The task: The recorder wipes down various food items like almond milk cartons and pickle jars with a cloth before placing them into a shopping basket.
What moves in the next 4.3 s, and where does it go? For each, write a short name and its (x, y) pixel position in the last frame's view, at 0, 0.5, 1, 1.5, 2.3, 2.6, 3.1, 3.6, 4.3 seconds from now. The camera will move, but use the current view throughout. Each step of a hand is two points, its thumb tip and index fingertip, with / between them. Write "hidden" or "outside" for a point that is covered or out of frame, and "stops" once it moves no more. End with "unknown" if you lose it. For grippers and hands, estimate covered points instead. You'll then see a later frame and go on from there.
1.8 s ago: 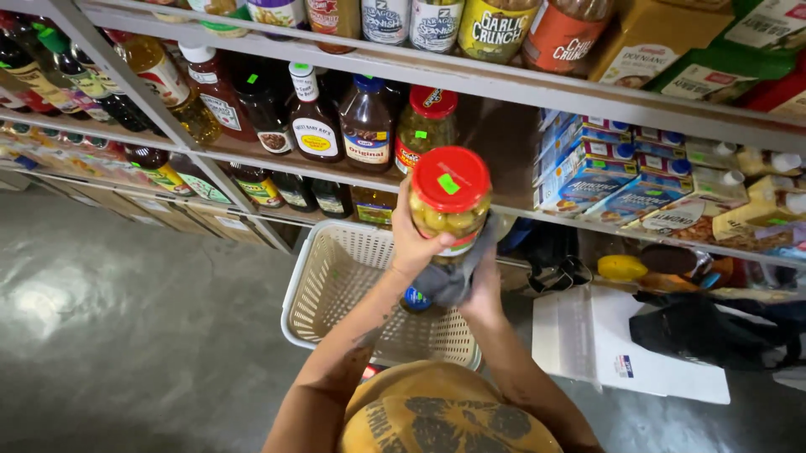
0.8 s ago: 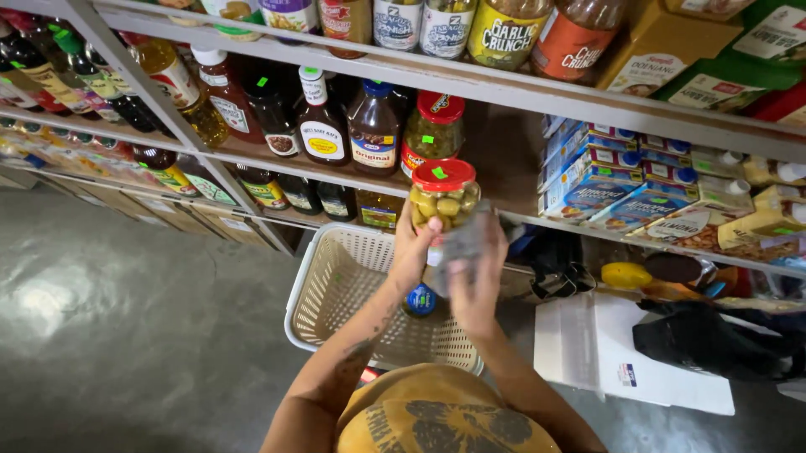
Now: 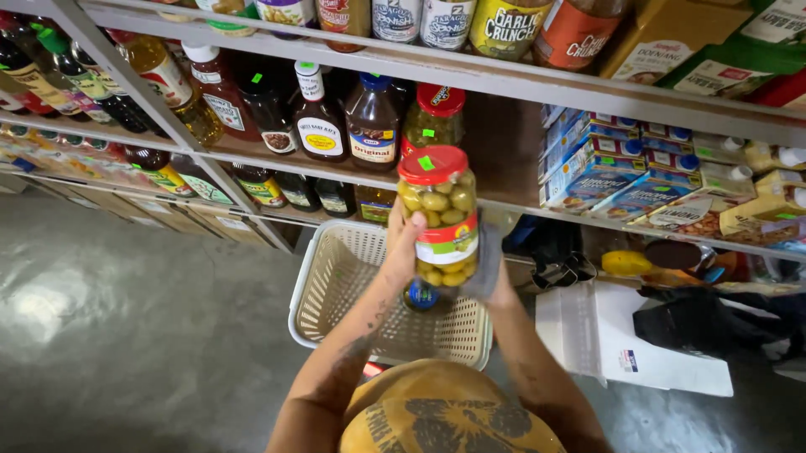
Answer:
red-lidded jar of green olives: (441, 218) (430, 210) (426, 217) (455, 233) (478, 221) (485, 210) (481, 218) (495, 204) (487, 215)
grey cleaning cloth: (485, 262) (464, 210) (467, 260) (493, 181) (476, 285) (537, 237) (521, 252) (533, 256) (483, 284)
left hand: (422, 215)/(415, 183) (441, 212)/(421, 173) (424, 255)/(397, 182) (466, 238)/(435, 191) (467, 256)/(455, 181) (497, 239)/(461, 184) (483, 235)/(466, 188) (524, 233)/(459, 169) (482, 231)/(479, 170)
right hand: (478, 207)/(462, 198) (425, 239)/(466, 180) (457, 251)/(447, 233) (464, 223)/(512, 187) (521, 224)/(489, 211) (558, 219)/(530, 201) (523, 200)/(493, 197) (556, 223)/(530, 200) (525, 229)/(493, 216)

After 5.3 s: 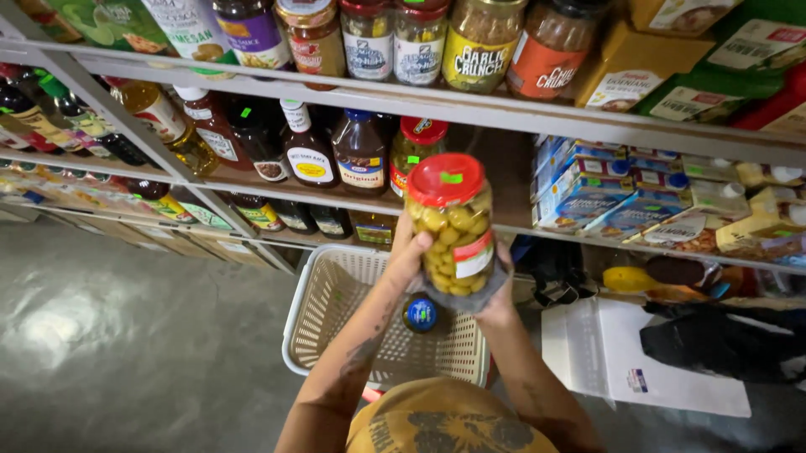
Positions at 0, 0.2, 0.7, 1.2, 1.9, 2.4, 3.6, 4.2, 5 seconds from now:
red-lidded jar of green olives: (452, 226) (465, 209) (449, 236) (461, 215) (468, 254) (445, 240) (453, 224) (446, 234) (523, 191)
grey cleaning cloth: (471, 297) (507, 270) (479, 183) (488, 278) (493, 210) (459, 230) (469, 284) (475, 237) (543, 217)
left hand: (448, 229)/(438, 182) (465, 240)/(422, 172) (438, 228)/(434, 201) (454, 216)/(431, 175) (483, 289)/(463, 214) (449, 233)/(427, 199) (462, 249)/(418, 180) (444, 226)/(417, 192) (535, 228)/(518, 157)
right hand: (498, 235)/(470, 225) (522, 227)/(494, 203) (503, 202)/(495, 192) (511, 220)/(479, 221) (478, 202)/(483, 188) (461, 218)/(468, 181) (489, 223)/(464, 213) (489, 188)/(498, 188) (507, 223)/(551, 199)

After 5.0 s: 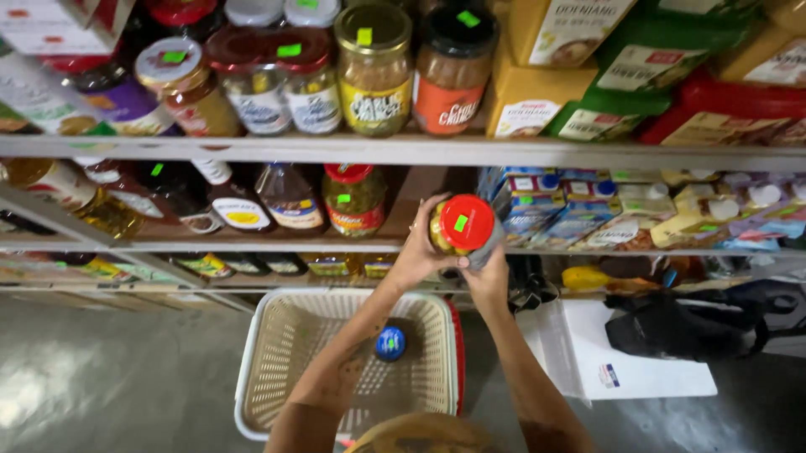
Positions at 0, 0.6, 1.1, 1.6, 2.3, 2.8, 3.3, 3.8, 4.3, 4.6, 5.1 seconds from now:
red-lidded jar of green olives: (460, 226) (458, 204) (468, 208) (466, 206) stops
grey cleaning cloth: (486, 248) (482, 227) (483, 246) (481, 247) (445, 309) (398, 343) (386, 321) (377, 360) (379, 279) (340, 265) (324, 258)
blue-lidded Vlasic pickle jar: (390, 342) (390, 342) (390, 342) (390, 342) (390, 342) (390, 342) (383, 334) (371, 385) (348, 297) (346, 272) (321, 278)
left hand: (473, 268)/(448, 196) (478, 236)/(441, 188) (475, 241)/(447, 198) (467, 236)/(440, 198) (422, 288)/(422, 278) (367, 341)/(363, 342) (388, 349)/(370, 354) (363, 409)/(365, 344) (325, 311)/(318, 265) (340, 288)/(322, 250) (314, 285)/(307, 250)
right hand: (451, 257)/(492, 228) (459, 234)/(487, 216) (470, 256)/(497, 234) (470, 261)/(501, 228) (433, 311)/(458, 289) (380, 362)/(394, 331) (374, 351)/(389, 319) (388, 398)/(362, 351) (379, 258)/(380, 275) (327, 295)/(325, 263) (291, 302)/(285, 264)

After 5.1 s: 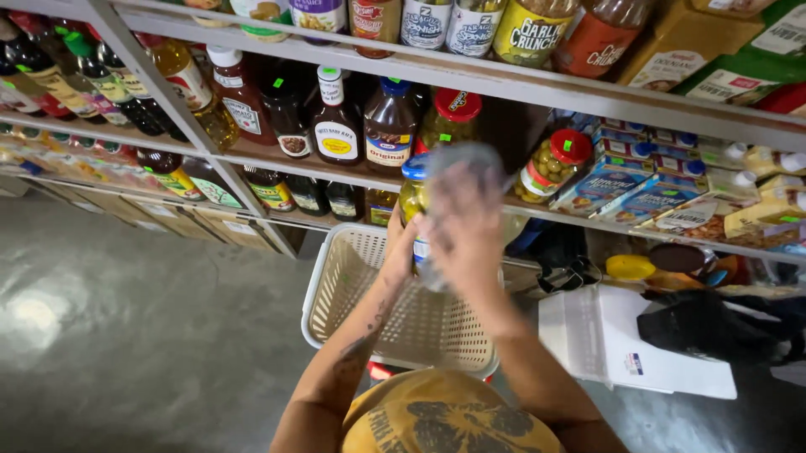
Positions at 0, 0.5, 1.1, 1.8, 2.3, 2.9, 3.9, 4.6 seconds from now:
grey cleaning cloth: (460, 189) (503, 296) (511, 236) (489, 292) (513, 199) (515, 234) (516, 221) (497, 314)
blue-lidded Vlasic pickle jar: (426, 216) (482, 224) (465, 224) (472, 220) (466, 206) (469, 220) (475, 227) (490, 227)
left hand: (425, 220)/(412, 190) (450, 236)/(444, 174) (458, 228)/(441, 193) (471, 216)/(447, 178) (469, 212)/(446, 180) (467, 225)/(440, 189) (454, 219)/(447, 199) (461, 224)/(460, 192)
right hand: (420, 225)/(426, 188) (528, 240)/(497, 225) (514, 167)/(513, 172) (517, 210)/(502, 202) (474, 232)/(506, 198) (527, 197)/(524, 173) (529, 184)/(518, 173) (543, 210)/(521, 213)

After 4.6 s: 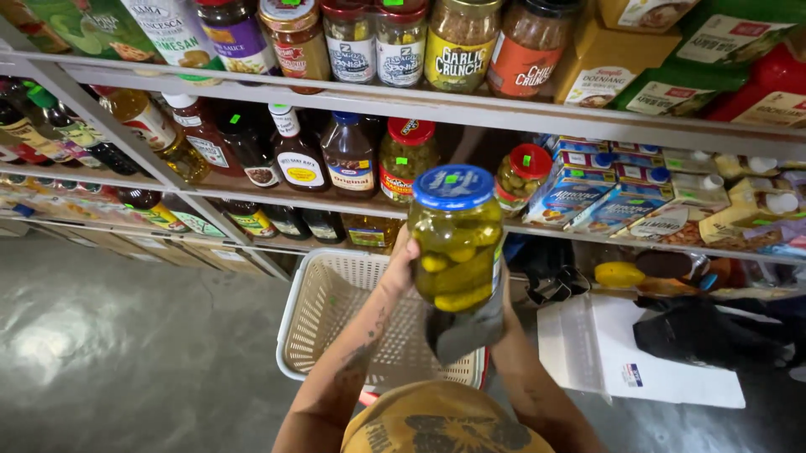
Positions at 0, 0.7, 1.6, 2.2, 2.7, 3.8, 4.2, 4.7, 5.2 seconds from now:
grey cleaning cloth: (466, 327) (465, 210) (470, 314) (489, 235) (477, 270) (462, 329) (458, 316) (481, 321) (480, 275)
blue-lidded Vlasic pickle jar: (456, 239) (431, 241) (458, 228) (448, 248) (432, 214) (440, 235) (439, 235) (497, 235) (470, 204)
left hand: (419, 240)/(422, 208) (392, 223)/(430, 232) (435, 269)/(409, 183) (400, 242)/(409, 228) (384, 222)/(396, 203) (406, 260)/(396, 206) (422, 242)/(394, 200) (497, 300)/(464, 197) (478, 232)/(443, 170)
right hand: (503, 220)/(485, 224) (465, 209)/(467, 169) (517, 238)/(498, 227) (493, 191)/(483, 190) (493, 258)/(504, 233) (466, 230)/(470, 213) (495, 268)/(492, 250) (488, 281)/(500, 243) (463, 245)/(485, 232)

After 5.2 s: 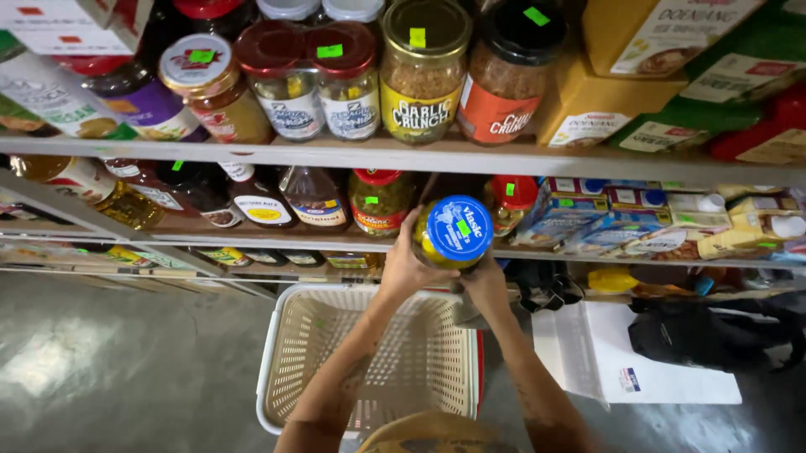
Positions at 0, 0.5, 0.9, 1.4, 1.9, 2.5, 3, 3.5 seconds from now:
grey cleaning cloth: (466, 306) (467, 267) (464, 268) (466, 277) (459, 287) (419, 205) (416, 241) (436, 275)
blue-lidded Vlasic pickle jar: (451, 234) (451, 215) (451, 217) (451, 209) (447, 204) (439, 191) stops
red-lidded jar of nacho jalapeños: (380, 200) (380, 200) (380, 200) (380, 200) (380, 200) (376, 193) (373, 197) (374, 237)
left hand: (459, 273)/(419, 205) (464, 250)/(420, 193) (459, 251)/(417, 203) (459, 261)/(422, 227) (452, 252)/(422, 216) (387, 202)/(353, 179) (385, 212)/(348, 208) (386, 271)/(351, 227)
right hand: (446, 274)/(470, 259) (460, 262)/(482, 240) (454, 256)/(482, 244) (469, 264)/(468, 235) (459, 270)/(468, 229) (395, 201)/(414, 170) (374, 199)/(410, 164) (382, 271)/(389, 222)

